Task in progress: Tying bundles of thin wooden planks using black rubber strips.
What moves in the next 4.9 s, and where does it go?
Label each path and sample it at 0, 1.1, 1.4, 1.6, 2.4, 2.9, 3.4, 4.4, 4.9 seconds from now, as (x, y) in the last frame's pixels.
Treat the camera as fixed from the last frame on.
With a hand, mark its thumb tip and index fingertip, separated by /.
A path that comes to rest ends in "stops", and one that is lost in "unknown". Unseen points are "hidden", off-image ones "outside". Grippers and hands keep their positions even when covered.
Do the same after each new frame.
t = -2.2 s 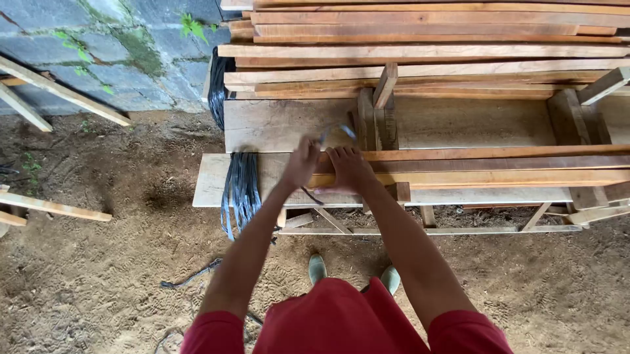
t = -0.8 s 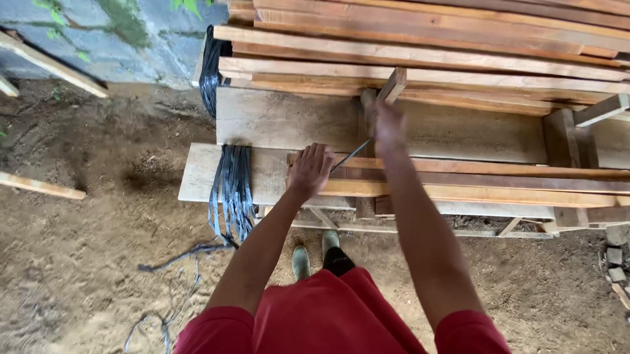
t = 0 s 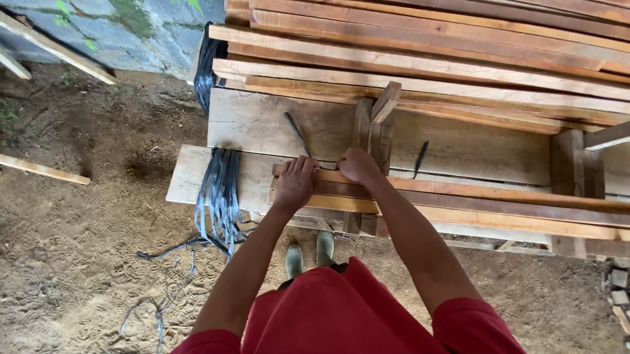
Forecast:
black rubber strip: (333, 165) (345, 170) (343, 169) (352, 168) (351, 233) (364, 219) (358, 185) (352, 180) (350, 186)
left hand: (315, 169)/(317, 167) (337, 210)/(335, 209) (336, 211)/(341, 206) (337, 217)/(342, 213) (343, 254)/(348, 250) (349, 243)/(355, 238) (364, 161)/(364, 162) (361, 169)/(361, 165) (360, 168)/(359, 175)
right hand: (342, 163)/(345, 175) (343, 166)/(350, 173) (339, 161)/(347, 168) (347, 164)/(349, 166) (370, 228)/(364, 224) (373, 207)/(356, 200) (366, 158)/(358, 152) (363, 167)/(360, 158) (376, 166)/(388, 178)

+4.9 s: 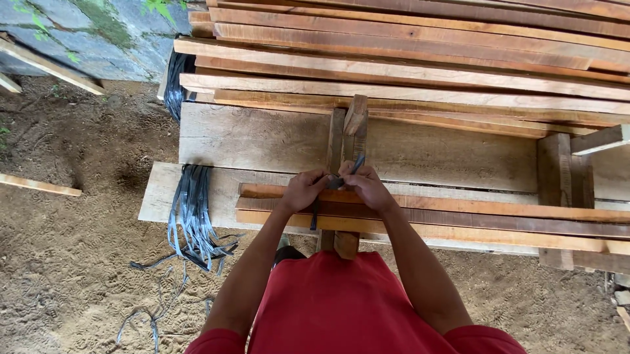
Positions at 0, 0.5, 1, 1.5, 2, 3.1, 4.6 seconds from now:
left hand: (328, 177)/(329, 183) (325, 161)/(329, 186) (329, 168)/(328, 179) (318, 163)/(321, 166) (317, 170)/(321, 165) (317, 172)/(318, 166) (304, 187)/(302, 185)
right hand: (340, 176)/(353, 188) (336, 178)/(341, 179) (330, 175)/(335, 176) (339, 182)/(337, 182) (335, 146)/(336, 139) (325, 178)/(324, 165) (330, 144)/(328, 148)

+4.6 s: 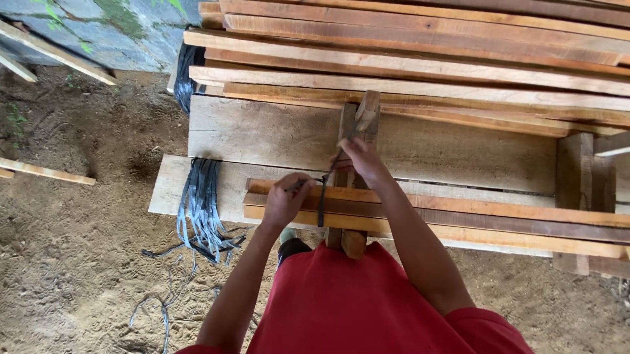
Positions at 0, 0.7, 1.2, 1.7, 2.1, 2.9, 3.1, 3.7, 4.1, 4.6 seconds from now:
black rubber strip: (323, 192) (330, 199) (327, 201) (329, 200) (326, 200) (324, 203) (325, 199) (327, 201) (327, 198) (328, 205)
left hand: (315, 183)/(312, 181) (315, 178)/(325, 189) (303, 184)/(313, 195) (313, 166)/(321, 176) (309, 167)/(318, 178) (310, 181)/(321, 192) (313, 195)/(318, 183) (330, 185)/(327, 203) (326, 173)/(317, 195) (319, 179)/(317, 194)
right hand: (341, 140)/(338, 143) (347, 143)/(350, 150) (318, 146)/(324, 161) (328, 147)/(330, 161) (329, 143)/(332, 158) (305, 154)/(316, 165) (310, 147)/(315, 162) (339, 152)/(337, 162) (327, 146)/(338, 154) (335, 146)/(329, 154)

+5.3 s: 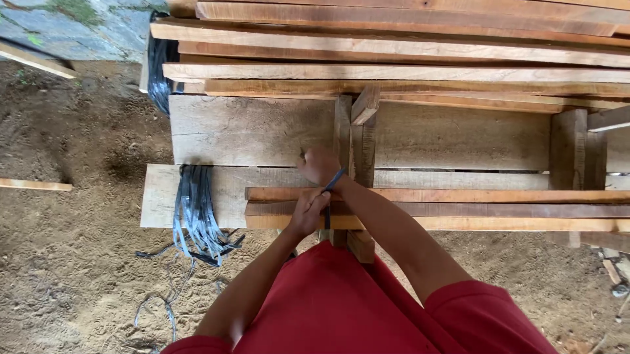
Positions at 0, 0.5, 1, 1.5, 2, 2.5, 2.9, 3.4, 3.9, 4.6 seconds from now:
left hand: (326, 190)/(327, 210) (322, 185)/(323, 204) (328, 187)/(324, 208) (323, 177)/(328, 192) (306, 155)/(308, 164) (308, 179)/(303, 174) (317, 170)/(317, 183) (328, 179)/(325, 177) (328, 183)/(324, 181) (324, 181)/(322, 181)
right hand: (298, 160)/(311, 167) (308, 152)/(317, 165) (329, 134)/(329, 149) (332, 127)/(332, 147) (333, 184)/(330, 195) (326, 187)/(330, 202) (334, 185)/(338, 203) (341, 170)/(330, 179) (309, 160)/(303, 155) (330, 188)/(325, 178)

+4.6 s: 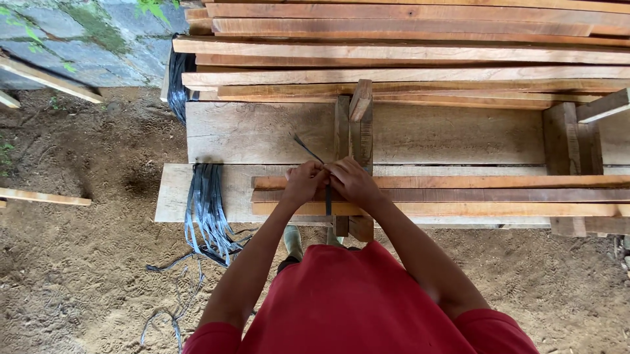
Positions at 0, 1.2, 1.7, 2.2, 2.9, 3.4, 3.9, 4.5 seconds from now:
black rubber strip: (328, 192) (325, 189) (327, 188) (325, 188) (323, 186) (321, 183) (320, 174) (320, 174)
bundle of thin wooden planks: (446, 196) (446, 196) (446, 196) (446, 196) (446, 196) (446, 196) (453, 191) (426, 186)
left hand: (325, 173)/(323, 174) (322, 172)/(310, 170) (322, 177)/(322, 173) (324, 175)/(320, 176) (320, 181)/(318, 195) (324, 186)/(315, 196) (285, 183)/(284, 180) (265, 207)/(267, 193)
right hand: (330, 176)/(325, 166) (327, 168)/(326, 174) (326, 168)/(331, 170) (325, 167)/(330, 167) (318, 147)/(316, 149) (316, 145)/(324, 151) (296, 181)/(300, 176) (279, 195)/(285, 177)

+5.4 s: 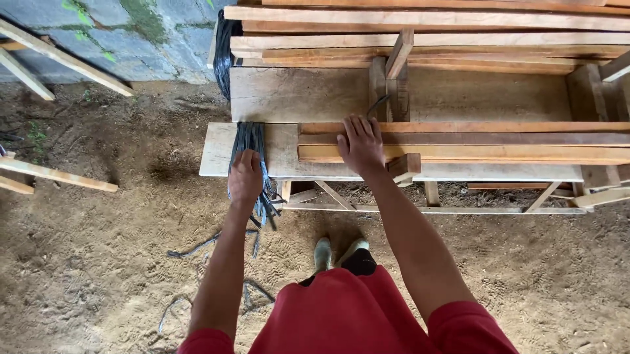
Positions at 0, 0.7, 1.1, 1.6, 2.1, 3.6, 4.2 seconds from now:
black rubber strip: hidden (325, 170) (429, 165) (532, 138) (560, 106) (582, 100) (570, 109)
bundle of thin wooden planks: (472, 143) (472, 143) (472, 143) (472, 143) (472, 143) (494, 148) (488, 148)
left hand: (253, 155)/(257, 158) (325, 166)/(329, 168) (439, 180)/(443, 179) (520, 147)/(516, 146) (559, 116)/(559, 123) (600, 151)/(574, 114) (556, 159)/(559, 119)
right hand: (339, 136)/(345, 118) (365, 158)/(352, 172) (437, 168)/(430, 177) (570, 159)/(569, 181) (590, 136)/(579, 104) (585, 98)/(582, 109) (573, 110)/(570, 125)

